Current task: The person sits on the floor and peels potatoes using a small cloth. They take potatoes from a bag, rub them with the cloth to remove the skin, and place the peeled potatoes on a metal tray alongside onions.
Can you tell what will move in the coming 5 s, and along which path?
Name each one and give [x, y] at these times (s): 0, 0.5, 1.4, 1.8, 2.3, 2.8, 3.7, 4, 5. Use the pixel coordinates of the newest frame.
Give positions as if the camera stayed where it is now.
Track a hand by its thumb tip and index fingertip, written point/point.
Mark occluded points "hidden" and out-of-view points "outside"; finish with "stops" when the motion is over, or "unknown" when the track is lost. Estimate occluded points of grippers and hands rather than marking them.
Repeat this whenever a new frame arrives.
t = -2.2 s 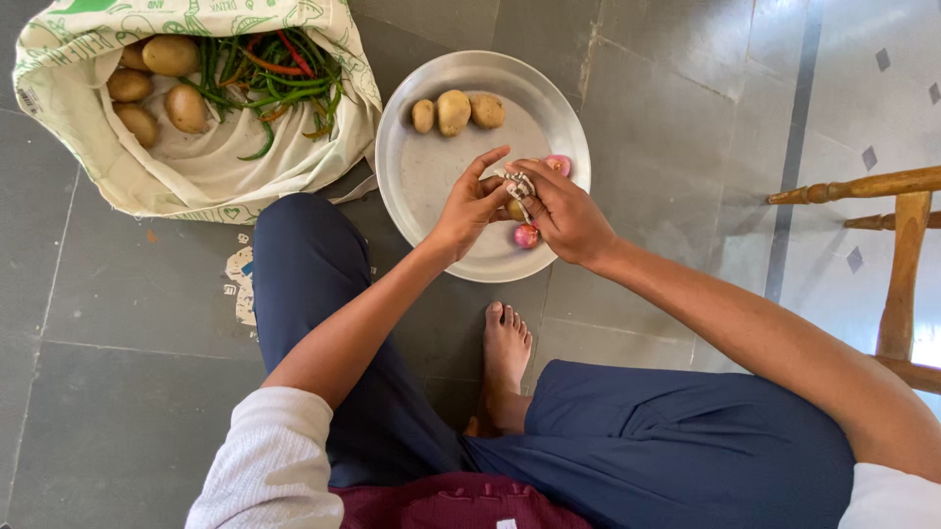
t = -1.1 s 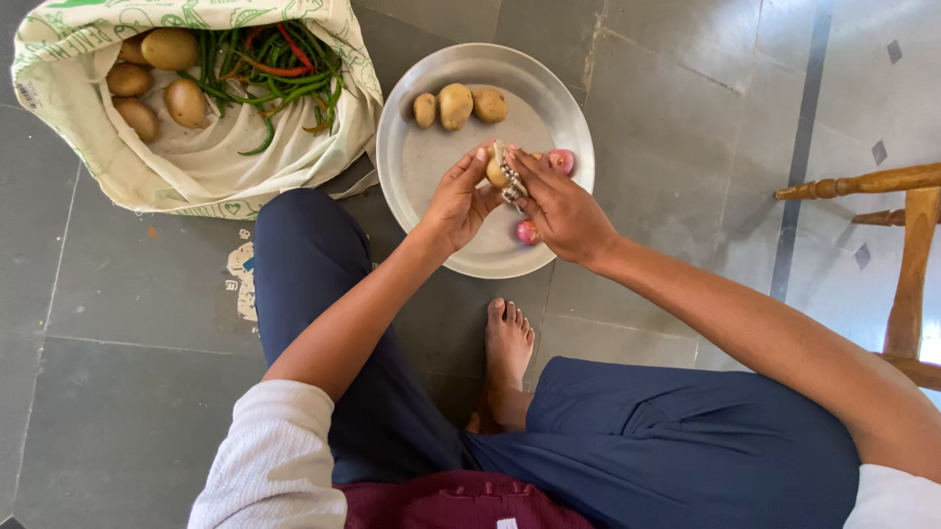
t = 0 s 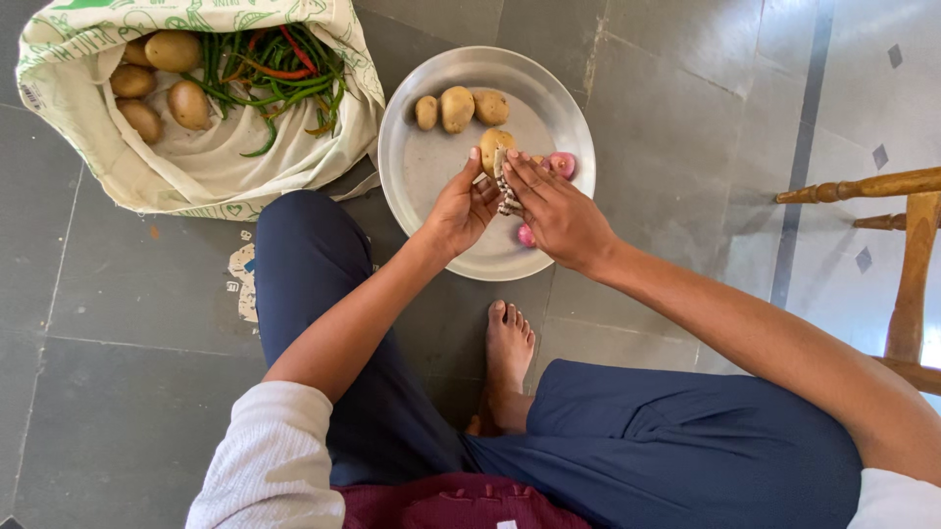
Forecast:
small striped cloth: [504, 185] [515, 175] [517, 171] [505, 177] [509, 176] [496, 192] [550, 151] [552, 165] [535, 172]
small oval potato: [496, 150] [502, 164] [501, 171] [503, 166] [506, 160] [508, 153] [503, 155] [506, 152] [510, 168]
left hand: [470, 151]/[497, 161] [496, 166]/[501, 172] [499, 171]/[512, 171] [488, 164]/[506, 174] [494, 165]/[518, 176] [485, 163]/[513, 171] [480, 153]/[514, 164] [493, 155]/[500, 166] [506, 168]/[503, 183]
right hand: [521, 207]/[507, 166] [525, 198]/[517, 149] [526, 196]/[519, 146] [519, 204]/[509, 155] [522, 193]/[511, 149] [523, 211]/[497, 167] [559, 158]/[556, 144] [561, 173]/[555, 155] [520, 183]/[521, 157]

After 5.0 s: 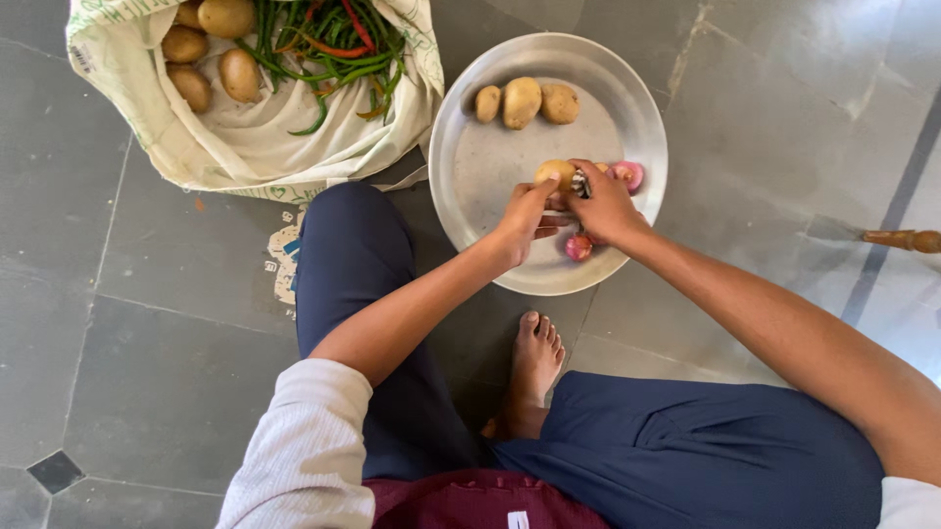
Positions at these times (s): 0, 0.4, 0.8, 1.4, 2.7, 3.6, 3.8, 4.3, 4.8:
small striped cloth: [581, 182] [577, 170] [573, 164] [573, 161] [583, 271] [568, 278] [567, 274] [565, 275] [558, 269]
small oval potato: [556, 176] [555, 162] [558, 141] [510, 144] stops
lumpy brown potato: [190, 87] [190, 87] [190, 87] [190, 87] [190, 87] [190, 87] [190, 87] [146, 114] [503, 217]
left hand: [551, 176]/[548, 189] [555, 169]/[555, 178] [554, 172]/[551, 171] [552, 174]/[552, 179] [528, 153]/[515, 135] [426, 69]/[434, 62] [270, 79]/[214, 40] [188, 109]/[130, 83] [448, 170]/[464, 149]
right hand: [563, 192]/[569, 165] [564, 176]/[567, 165] [557, 154]/[571, 143] [563, 146]/[577, 131] [585, 261]/[580, 236] [571, 270]/[567, 245] [569, 265]/[566, 240] [567, 269]/[561, 244] [559, 263]/[554, 234]

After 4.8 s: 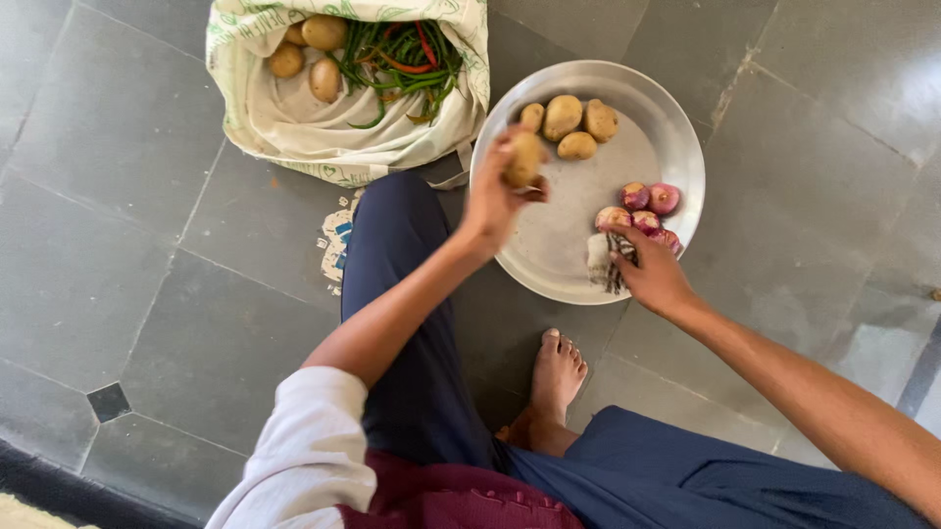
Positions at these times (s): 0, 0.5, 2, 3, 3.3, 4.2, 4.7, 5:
small striped cloth: [609, 260] [621, 234] [579, 201] [552, 221] [554, 221] [562, 228] [599, 231] [599, 232]
lumpy brown potato: [522, 159] [561, 209] [568, 210] hidden hidden hidden [580, 225] [584, 222]
left hand: [504, 151]/[522, 133] [565, 182]/[566, 200] [563, 187]/[584, 193] [554, 194]/[581, 205] [544, 198]/[572, 206] [535, 223]/[556, 204] [570, 236]/[584, 196] [577, 237]/[585, 197]
right hand: [610, 254]/[608, 224] [629, 241]/[632, 209] [575, 231]/[599, 168] [607, 296]/[597, 208] [733, 449]/[822, 328] [578, 252]/[601, 227] [593, 248]/[618, 229] [592, 251]/[613, 233]

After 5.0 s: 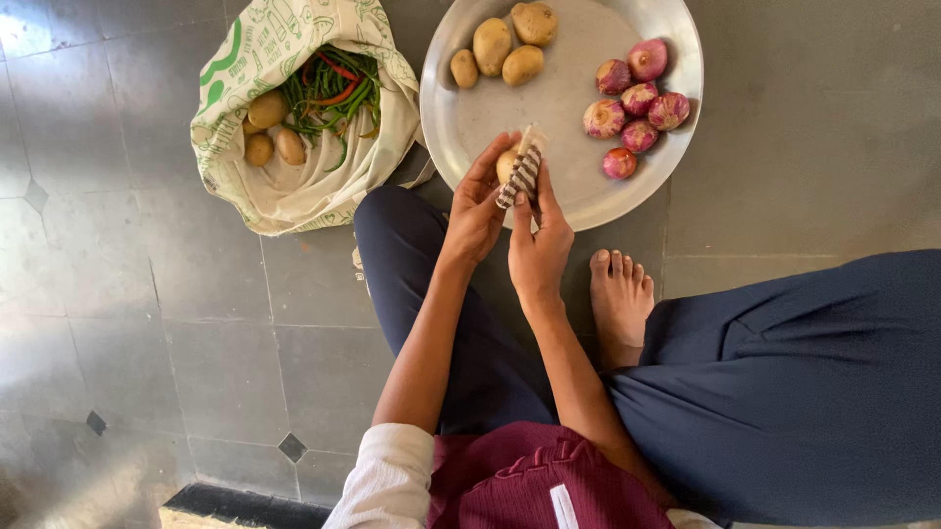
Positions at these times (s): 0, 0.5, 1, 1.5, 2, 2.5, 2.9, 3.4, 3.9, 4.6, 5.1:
small striped cloth: [522, 170] [524, 198] [514, 185] [534, 199] [508, 196] [529, 199] [531, 197] [530, 206] [526, 203] [525, 209] [534, 209]
lumpy brown potato: [510, 166] [513, 172] [508, 159] [521, 194] [511, 163] [517, 192] [522, 188] [523, 186] [517, 185] [527, 177] [530, 186]
left hand: [514, 184]/[507, 136] [519, 202]/[506, 144] [515, 189]/[505, 138] [520, 221]/[526, 163] [509, 181]/[507, 141] [517, 221]/[530, 164] [524, 209]/[528, 160] [522, 207]/[528, 162] [516, 213]/[521, 161] [516, 202]/[523, 159] [522, 213]/[531, 169]
right hand: [521, 195]/[543, 160] [533, 194]/[539, 168] [522, 198]/[544, 157] [539, 194]/[553, 159] [523, 198]/[539, 155] [537, 193]/[550, 160] [540, 193]/[557, 163] [539, 196]/[536, 171] [539, 194]/[539, 164] [546, 196]/[541, 165] [556, 195]/[539, 169]

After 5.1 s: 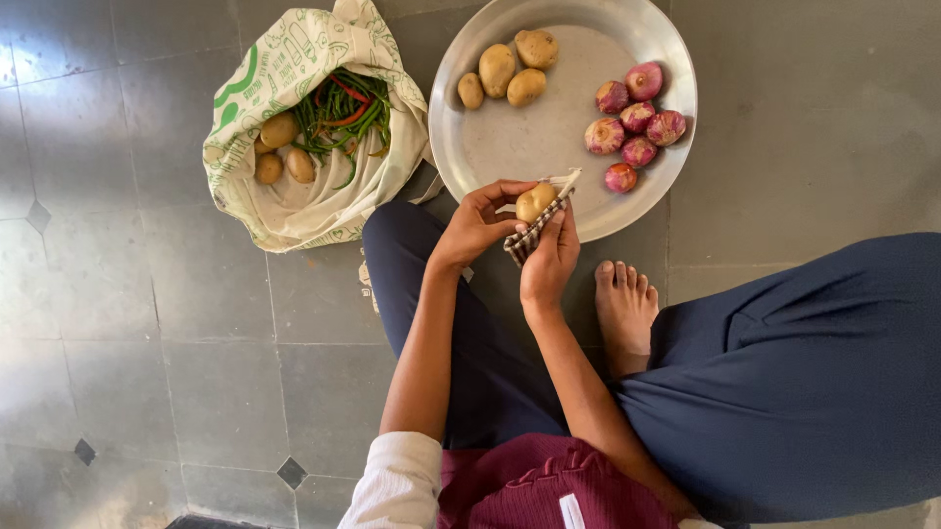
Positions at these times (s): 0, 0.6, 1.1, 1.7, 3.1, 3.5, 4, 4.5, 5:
left hand: [528, 227]/[536, 186] [529, 219]/[538, 184] [528, 219]/[532, 183] [526, 227]/[529, 184] [518, 211]/[512, 185] [519, 221]/[524, 194] [521, 230]/[528, 223] [518, 210]/[523, 198] [519, 214]/[521, 198]
right hand: [560, 210]/[544, 186] [552, 210]/[564, 186] [542, 207]/[550, 181] [551, 207]/[551, 178] [536, 209]/[539, 182] [549, 208]/[543, 184] [558, 209]/[540, 190] [544, 207]/[549, 178] [543, 210]/[550, 179]

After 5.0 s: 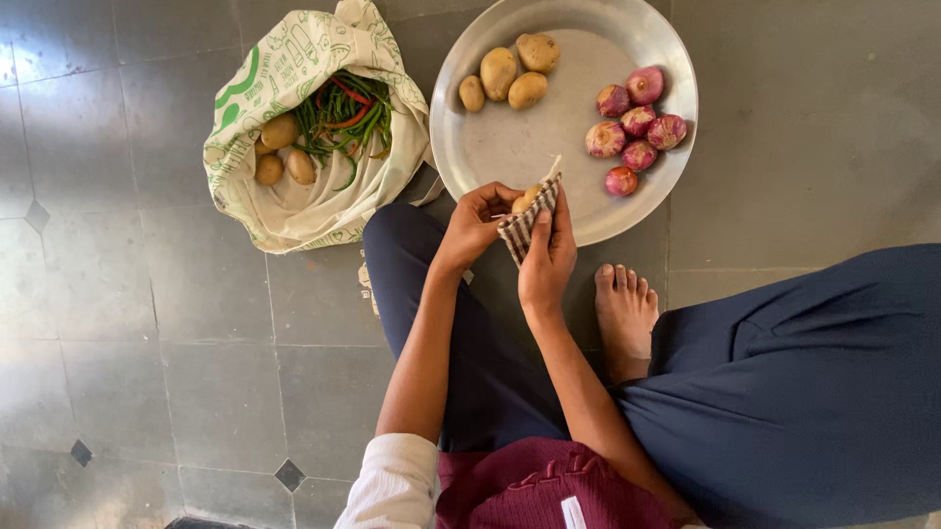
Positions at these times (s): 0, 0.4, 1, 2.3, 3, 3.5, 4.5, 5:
small striped cloth: [531, 216] [540, 212] [529, 216] [532, 208] [540, 211] [536, 211] [521, 192] [531, 211]
lumpy brown potato: [526, 200] [527, 211] [525, 190] [521, 192] [521, 209] [519, 200] [507, 189] [510, 218]
left hand: [521, 216]/[523, 199] [523, 226]/[527, 206] [522, 206]/[516, 183] [521, 206]/[518, 173] [523, 226]/[527, 184] [522, 215]/[519, 172] [510, 207]/[500, 167] [508, 240]/[507, 196]

